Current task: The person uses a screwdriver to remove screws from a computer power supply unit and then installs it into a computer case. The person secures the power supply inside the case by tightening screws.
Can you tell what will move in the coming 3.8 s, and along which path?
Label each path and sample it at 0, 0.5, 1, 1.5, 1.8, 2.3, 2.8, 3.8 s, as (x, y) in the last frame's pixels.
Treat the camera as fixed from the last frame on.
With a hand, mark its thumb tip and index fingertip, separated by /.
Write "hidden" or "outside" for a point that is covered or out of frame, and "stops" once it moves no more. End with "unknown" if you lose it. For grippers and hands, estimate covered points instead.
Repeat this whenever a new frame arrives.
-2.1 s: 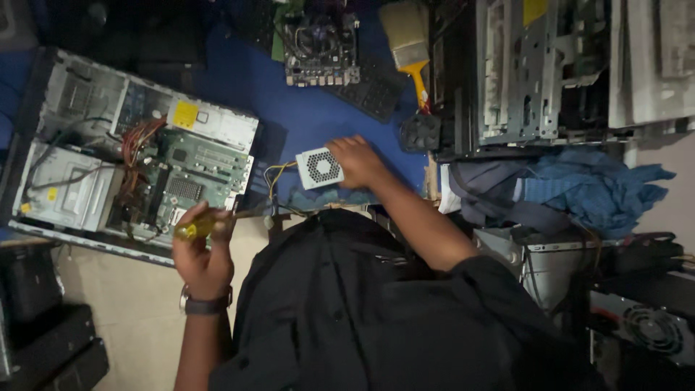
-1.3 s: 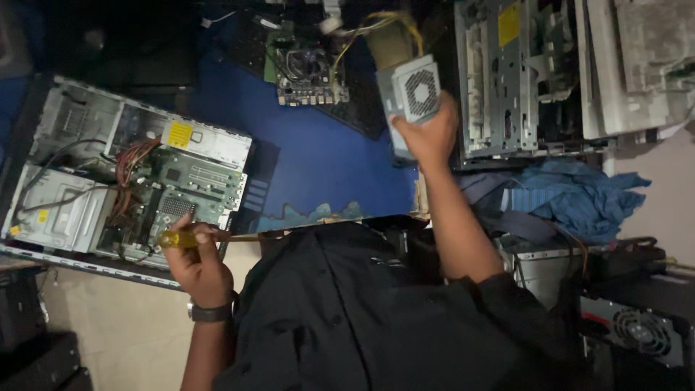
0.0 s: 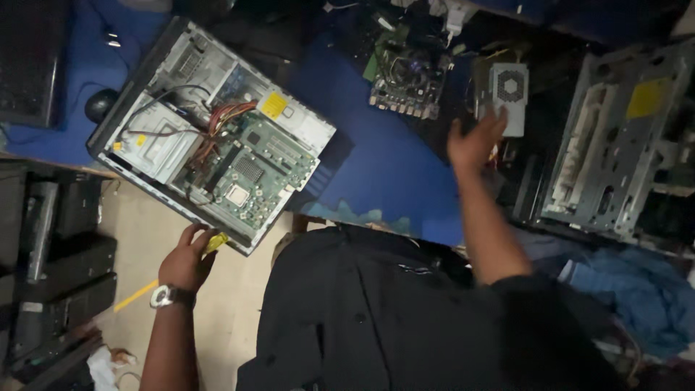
long yellow screwdriver: (163, 279) (179, 219) (262, 215) (293, 232) (298, 254) (285, 286) (266, 292) (296, 228)
open desktop computer case: (212, 136) (227, 144) (286, 157) (314, 169) (306, 177) (275, 216) (245, 220) (245, 220)
black CPU cooler fan: (489, 194) (489, 194) (489, 194) (511, 232) (498, 226) (522, 255) (328, 293) (330, 230)
left hand: (213, 254)/(214, 233) (226, 238)/(233, 232) (305, 241)/(306, 235) (340, 249)/(341, 242) (343, 272)/(348, 260) (340, 295)/(339, 283) (292, 273)/(283, 248) (346, 233)/(346, 222)
right hand: (455, 122)/(491, 104) (392, 225)/(409, 208) (425, 249)/(442, 236) (472, 226)/(523, 225) (475, 218)/(529, 214) (513, 243)/(575, 229) (397, 279)/(391, 202) (371, 228)/(354, 184)

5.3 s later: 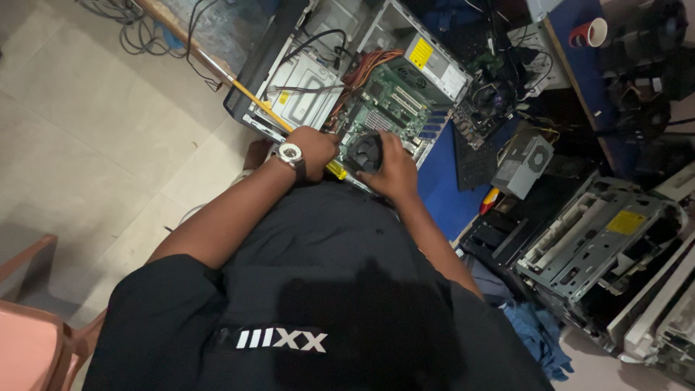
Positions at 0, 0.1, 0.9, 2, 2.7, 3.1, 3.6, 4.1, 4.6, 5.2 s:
long yellow screwdriver: (278, 119) (278, 120) (282, 122) (273, 144) (423, 187) (438, 203) (397, 193) (393, 192) (393, 192) (387, 189)
black CPU cooler fan: (365, 153) (365, 153) (366, 156) (371, 160) (362, 156) (358, 133) (340, 116) (337, 115) (339, 116) (348, 117)
left hand: (316, 168)/(324, 158) (318, 168)/(325, 158) (320, 169)/(328, 159) (324, 181)/(327, 175) (409, 268)/(420, 264) (348, 148)/(380, 136) (323, 137)/(359, 110) (317, 128)/(350, 108) stops
right hand: (360, 177)/(380, 129) (361, 178)/(381, 131) (361, 180)/(384, 133) (362, 188)/(387, 140) (411, 213)/(385, 211) (418, 221)/(405, 222) (387, 210)/(374, 208) (383, 210)/(372, 209) (384, 208)/(373, 208) (377, 207)/(367, 205)

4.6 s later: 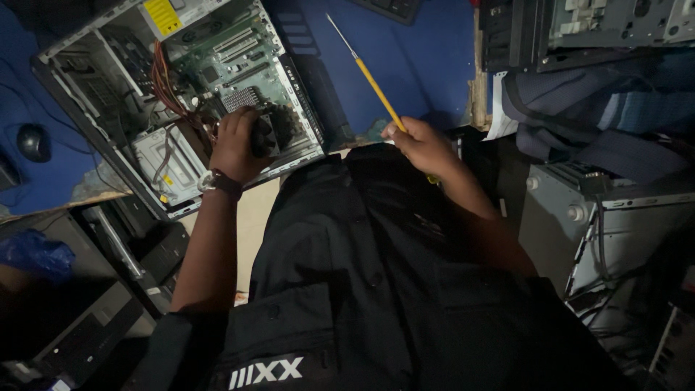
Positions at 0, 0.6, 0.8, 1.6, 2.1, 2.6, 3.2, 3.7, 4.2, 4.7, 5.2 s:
long yellow screwdriver: (383, 101) (379, 103) (378, 105) (372, 107) (334, 127) (278, 190) (305, 160) (305, 152) (299, 162) (284, 181) (307, 155)
black CPU cooler fan: (257, 134) (255, 133) (255, 133) (257, 133) (276, 131) stops
left hand: (268, 158)/(258, 112) (267, 158)/(257, 112) (264, 154)/(258, 111) (264, 153)/(260, 108) (277, 144)/(282, 110) (288, 175)/(292, 154) (319, 156)/(322, 141) (320, 143)/(330, 128) (312, 152)/(312, 138) (310, 146)/(315, 141) (309, 157)/(307, 140)
right hand: (389, 131)/(384, 137) (385, 132)/(380, 138) (386, 133)/(381, 139) (376, 133)/(376, 134) (388, 182)/(351, 139) (260, 268)/(235, 233) (282, 208)/(267, 178) (271, 211)/(245, 176) (270, 210)/(268, 185) (251, 232)/(216, 223) (269, 188)/(308, 160)

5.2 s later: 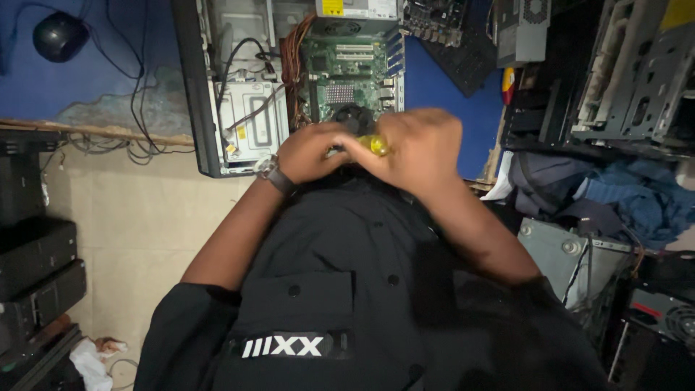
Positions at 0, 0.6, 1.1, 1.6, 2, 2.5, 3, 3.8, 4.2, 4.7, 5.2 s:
long yellow screwdriver: (364, 146) (354, 145) (374, 158) (397, 140) (392, 145) (388, 142) (388, 136) (384, 138) (384, 130) stops
left hand: (344, 155)/(349, 141) (340, 152)/(359, 137) (352, 162)/(359, 146) (373, 146)/(381, 131) (366, 147)/(372, 132) (349, 151)/(359, 138) (368, 146)/(374, 131) (377, 144)/(378, 118) (378, 145)/(379, 123) (383, 142)/(388, 114) (381, 134)/(386, 114)
right hand: (348, 151)/(384, 142) (357, 161)/(368, 136) (388, 168)/(381, 139) (427, 142)/(418, 122) (419, 145)/(409, 128) (418, 142)/(402, 125) (384, 139)/(403, 121) (383, 131)/(402, 114) (396, 123)/(411, 114) (383, 139)/(404, 117) (385, 141)/(399, 117)

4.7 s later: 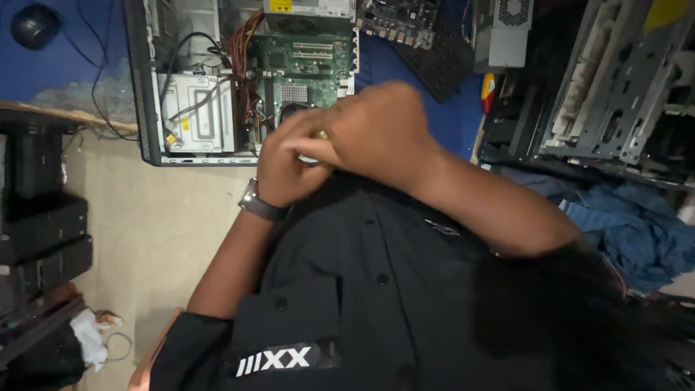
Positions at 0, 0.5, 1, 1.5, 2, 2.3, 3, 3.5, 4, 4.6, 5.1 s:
long yellow screwdriver: (323, 137) (321, 135) (314, 133) (324, 129) (348, 120) (348, 117) (361, 122) (341, 139) (367, 141) (359, 140) (360, 140)
left hand: (324, 151)/(325, 121) (324, 143)/(326, 122) (330, 149)/(332, 114) (336, 157)/(339, 119) (347, 152)/(353, 111) (329, 136)/(337, 107) (330, 144)/(337, 112) (346, 167)/(355, 148) (362, 155)/(361, 140) (356, 149)/(367, 132) (356, 149)/(360, 137)
right hand: (307, 148)/(337, 126) (303, 150)/(323, 126) (309, 156)/(330, 127) (320, 151)/(344, 131) (338, 132)/(354, 110) (336, 133)/(352, 112) (346, 147)/(346, 122) (336, 152)/(356, 124) (353, 149)/(374, 129) (363, 159)/(376, 140) (385, 130)/(380, 108)

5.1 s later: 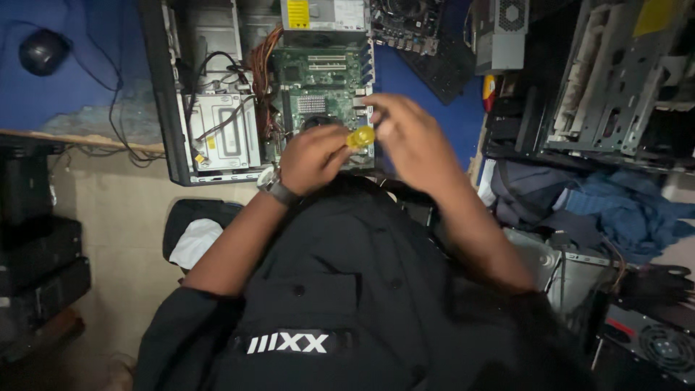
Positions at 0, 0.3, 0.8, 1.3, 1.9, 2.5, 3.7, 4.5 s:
long yellow screwdriver: (354, 141) (307, 148) (244, 163) (235, 133) (295, 100) (327, 98) (306, 104) (316, 100)
black CPU cooler fan: (319, 125) (319, 125) (324, 139) stops
left hand: (351, 151)/(355, 138) (311, 152)/(317, 142) (254, 163)/(252, 152) (247, 131)/(241, 117) (298, 106)/(291, 95) (311, 113)/(327, 93) (320, 107)/(321, 77) (329, 113)/(329, 74)
right hand: (381, 130)/(374, 109) (352, 150)/(355, 109) (342, 158)/(340, 110) (340, 161)/(341, 110) (343, 159)/(338, 108) (345, 110)/(331, 56) (304, 121)/(309, 84) (305, 107)/(327, 90)

